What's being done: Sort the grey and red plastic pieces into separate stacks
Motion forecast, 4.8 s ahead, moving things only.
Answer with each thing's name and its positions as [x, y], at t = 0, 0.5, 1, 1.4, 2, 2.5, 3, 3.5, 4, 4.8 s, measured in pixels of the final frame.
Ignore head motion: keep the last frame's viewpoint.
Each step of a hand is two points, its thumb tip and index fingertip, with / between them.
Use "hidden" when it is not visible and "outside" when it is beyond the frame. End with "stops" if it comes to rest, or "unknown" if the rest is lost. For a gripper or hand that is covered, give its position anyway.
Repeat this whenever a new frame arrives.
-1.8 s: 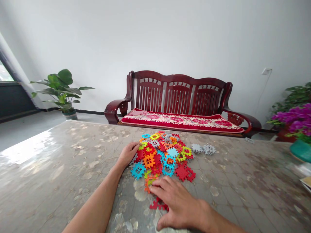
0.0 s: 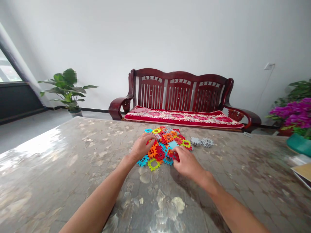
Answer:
solid red square piece: [181, 160] [181, 160] [181, 158] [180, 159] [175, 142] [176, 145] [174, 148] stops
left hand: [154, 140]/[157, 140] [168, 167]/[173, 156] [168, 159]/[169, 159] [168, 154]/[169, 156] [162, 136]/[163, 135] [142, 136]/[139, 133] [145, 136]/[145, 134] [142, 133]/[142, 130] [144, 137]/[144, 135] [145, 139]/[145, 135]
right hand: [176, 160]/[171, 154] [180, 162]/[186, 161] [182, 165]/[186, 159] [182, 166]/[184, 161] [179, 142]/[178, 139] [180, 150]/[179, 144] [180, 150]/[177, 144] [183, 149]/[180, 145] stops

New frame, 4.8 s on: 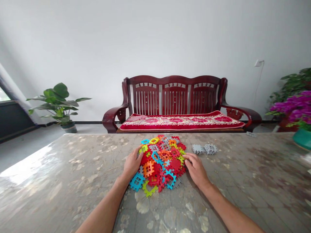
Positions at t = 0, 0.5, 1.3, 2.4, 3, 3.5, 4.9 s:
grey four-hole square piece: [154, 148] [154, 148] [154, 148] [154, 148] [154, 148] [153, 150] [199, 162]
right hand: [187, 160]/[182, 157] [187, 160]/[183, 157] [187, 161]/[183, 157] [187, 162]/[183, 157] [164, 150]/[159, 146] [157, 148]/[152, 144] [204, 155]/[200, 153]

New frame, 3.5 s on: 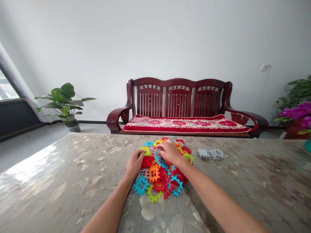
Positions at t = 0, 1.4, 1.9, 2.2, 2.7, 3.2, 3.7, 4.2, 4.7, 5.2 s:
grey four-hole square piece: [157, 153] [206, 168] [206, 167] [209, 168] [210, 171] [213, 165] [217, 150] [214, 152] stops
right hand: [162, 151]/[157, 147] [211, 160]/[206, 158] [209, 174]/[201, 161] [214, 174]/[203, 161] [217, 175]/[205, 163] [220, 171]/[208, 157] [222, 154]/[212, 141] [221, 159]/[208, 143] [221, 158]/[208, 145] [219, 159]/[206, 146]

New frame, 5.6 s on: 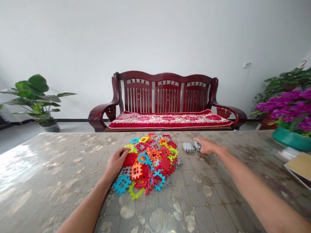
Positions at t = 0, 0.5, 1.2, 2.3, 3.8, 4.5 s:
right hand: [203, 151]/[192, 140] [192, 151]/[183, 140] [181, 161]/[174, 155] [181, 161]/[174, 158] [180, 161]/[174, 161] [181, 161]/[174, 161]

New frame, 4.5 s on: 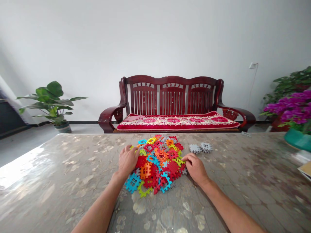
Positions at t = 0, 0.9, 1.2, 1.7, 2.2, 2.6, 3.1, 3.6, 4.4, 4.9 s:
solid grey square piece: hidden [139, 146] [154, 143] [154, 155] [154, 155] [173, 151] [194, 163] [194, 163] [194, 147] [195, 148]
left hand: [138, 150]/[138, 149] [142, 146]/[141, 147] [151, 146]/[150, 144] [129, 151]/[129, 149] [135, 154]/[138, 150] [136, 154]/[138, 152] stops
right hand: [188, 162]/[182, 162] [188, 161]/[182, 162] [188, 161]/[182, 162] [185, 159]/[181, 158] [161, 158]/[156, 157] [179, 151]/[172, 149] [203, 169]/[191, 158] [196, 167]/[190, 154] [197, 153]/[191, 139] [197, 153]/[192, 140]

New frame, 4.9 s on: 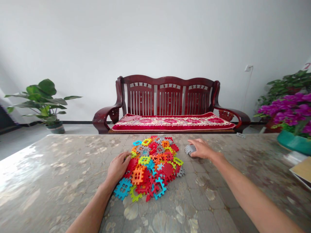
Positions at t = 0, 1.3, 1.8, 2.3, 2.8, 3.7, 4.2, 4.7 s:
grey four-hole square piece: hidden [160, 140] [160, 140] [160, 139] [159, 143] [188, 157] [193, 165] [197, 165]
right hand: [193, 154]/[187, 141] [179, 152]/[171, 142] [164, 152]/[158, 151] [162, 142]/[161, 136] [163, 143]/[157, 141] [191, 156]/[188, 150] [197, 167]/[192, 157] [203, 170]/[197, 157]

